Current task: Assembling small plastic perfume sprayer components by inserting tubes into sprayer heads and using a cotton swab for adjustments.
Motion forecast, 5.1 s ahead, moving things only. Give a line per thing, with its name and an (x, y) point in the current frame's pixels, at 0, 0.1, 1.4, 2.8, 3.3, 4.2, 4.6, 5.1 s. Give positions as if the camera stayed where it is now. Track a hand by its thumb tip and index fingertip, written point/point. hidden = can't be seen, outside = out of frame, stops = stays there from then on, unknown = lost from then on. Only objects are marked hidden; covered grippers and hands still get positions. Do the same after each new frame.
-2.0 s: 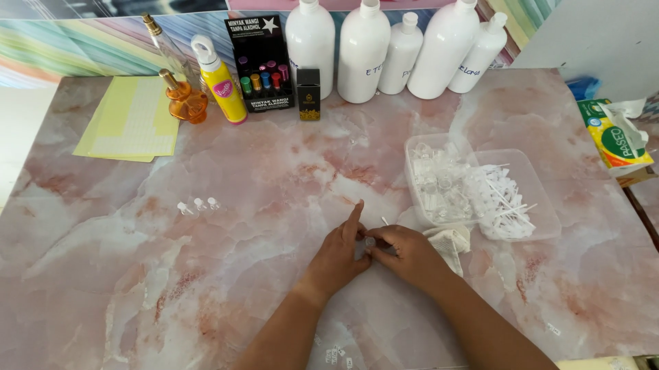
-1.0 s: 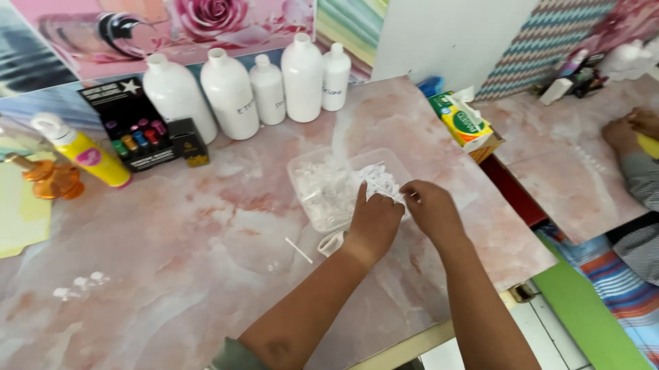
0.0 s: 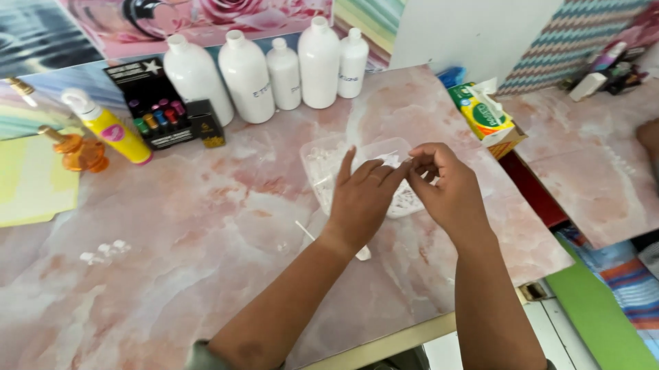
left hand: (388, 181)/(405, 166) (358, 190)/(363, 179) (286, 257)/(283, 236) stops
right hand: (408, 175)/(410, 159) (362, 191)/(365, 173) (286, 241)/(285, 233) (283, 249)/(273, 245) (284, 248)/(275, 246) (287, 250)/(282, 229) (289, 243)/(285, 233) (293, 243)/(289, 233)

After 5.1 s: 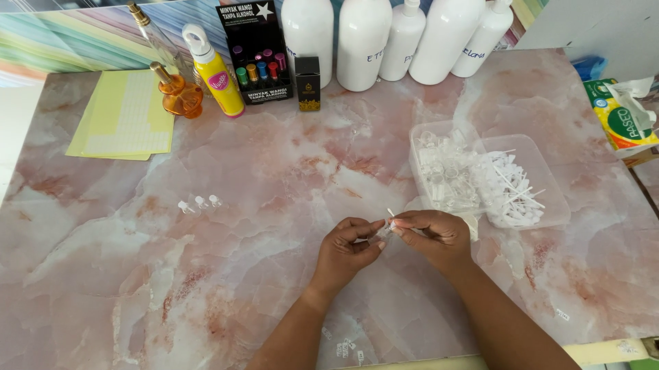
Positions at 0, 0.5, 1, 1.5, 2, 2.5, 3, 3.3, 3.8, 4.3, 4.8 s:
small clear glass vial: (384, 232) (385, 232) (380, 231) (335, 222) (235, 199) (233, 203) stops
small white plastic sprayer cap: (392, 225) (392, 223) (386, 224) (336, 215) (233, 192) stops
left hand: (383, 244)/(380, 224) (385, 243)/(381, 221) (385, 242)/(377, 218) (322, 226)/(321, 205) (239, 225)/(222, 206) (250, 222)/(224, 211) (253, 218)/(219, 210) (253, 218)/(218, 211) (298, 217)/(287, 207) (381, 220)/(392, 222) (384, 220)/(387, 216)
right hand: (398, 232)/(398, 221) (395, 234)/(398, 212) (379, 241)/(382, 219) (335, 228)/(338, 212) (234, 204)/(235, 190) (236, 207)/(230, 184) (236, 210)/(227, 180) (234, 210)/(225, 179) (309, 203)/(294, 185) (373, 242)/(373, 240) (374, 241)/(374, 237)

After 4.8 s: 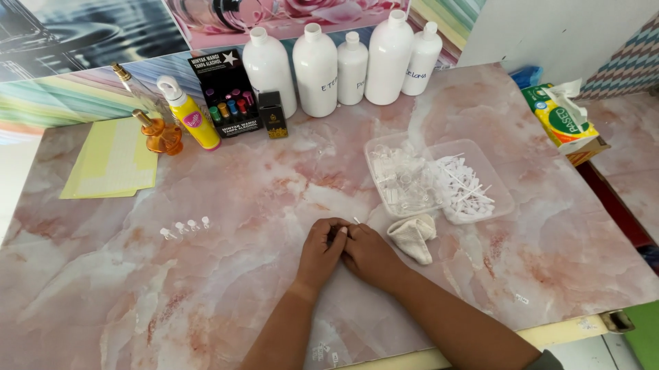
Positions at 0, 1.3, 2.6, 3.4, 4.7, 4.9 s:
small clear glass vial: hidden hidden (335, 237) (338, 236) (348, 245) (348, 244)
white cotton swab: (357, 221) (357, 221) (357, 221) (365, 221) (364, 233) (367, 235)
left hand: (343, 228)/(346, 225) (422, 191)/(423, 162) (342, 247)/(338, 228) (340, 243)/(342, 227) (351, 254)/(349, 236) (350, 252)/(349, 234)
right hand: (341, 250)/(341, 247) (424, 179)/(425, 168) (368, 233)/(358, 216) (367, 231)/(359, 210) (372, 229)/(378, 217) (373, 234)/(379, 218)

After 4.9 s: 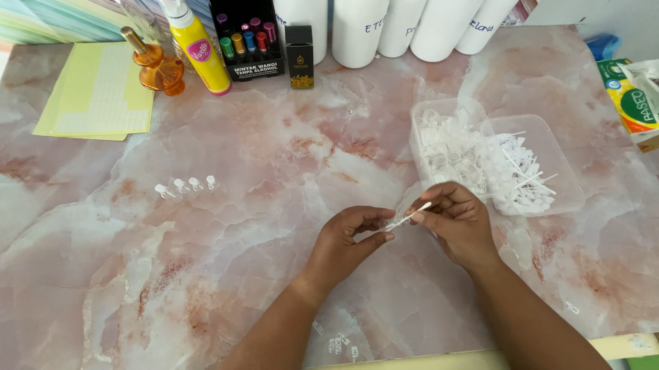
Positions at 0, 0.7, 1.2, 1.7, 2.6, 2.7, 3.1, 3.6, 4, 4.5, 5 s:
left hand: (390, 235)/(390, 212) (384, 233)/(379, 202) (382, 231)/(378, 199) (382, 231)/(376, 198) stops
right hand: (414, 215)/(425, 197) (411, 217)/(412, 223) (410, 219)/(410, 222) (409, 219)/(408, 215) (411, 216)/(406, 220) (413, 214)/(408, 222) (410, 224)/(407, 216) (409, 218)/(404, 213) (406, 217)/(401, 220) (407, 217)/(407, 213) (412, 214)/(407, 216)

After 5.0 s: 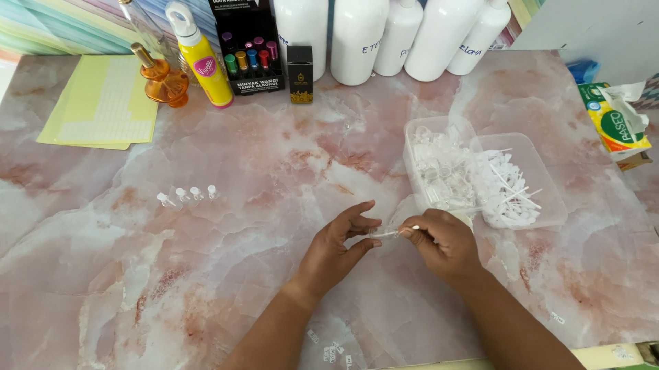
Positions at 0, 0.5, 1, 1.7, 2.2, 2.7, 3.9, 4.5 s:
left hand: (377, 243)/(371, 204) (375, 238)/(371, 202) (377, 242)/(372, 204) (376, 243)/(370, 204) (382, 252)/(380, 210) (377, 241)/(370, 204) (381, 247)/(383, 217) (380, 248)/(379, 213)

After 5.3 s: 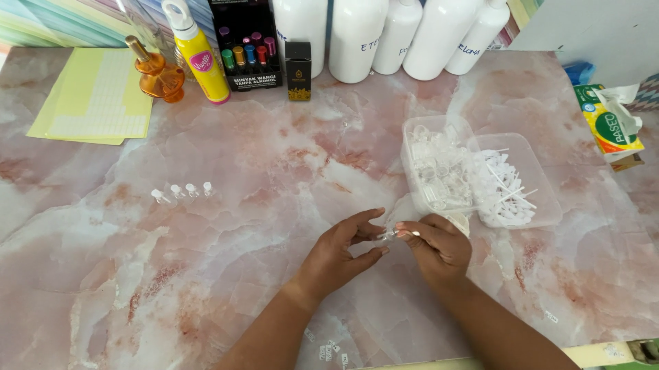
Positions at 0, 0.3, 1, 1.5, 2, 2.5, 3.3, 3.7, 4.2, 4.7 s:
small clear glass vial: (385, 235) (379, 236) (376, 233) (376, 231) (374, 232) (376, 227) (376, 231) (373, 230) (378, 238) (372, 228)
white cotton swab: (399, 233) (394, 231) (393, 234) (396, 230) (392, 232) (421, 214) (400, 225) (402, 226) (400, 227) (403, 222)
left hand: (384, 251)/(381, 212) (380, 248)/(374, 209) (372, 243)/(374, 206) (376, 241)/(371, 203) (372, 239)/(370, 203) (372, 238)/(376, 216) (374, 238)/(380, 220) (376, 241)/(376, 217) (379, 243)/(386, 223) (374, 237)/(371, 217)
right hand: (400, 231)/(398, 224) (402, 223)/(394, 225) (394, 230)/(392, 229) (398, 229)/(397, 222) (393, 229)/(393, 228) (429, 210)/(423, 210) (408, 212)/(404, 223) (406, 227)/(402, 222) (410, 213)/(401, 227) (405, 224)/(402, 220)

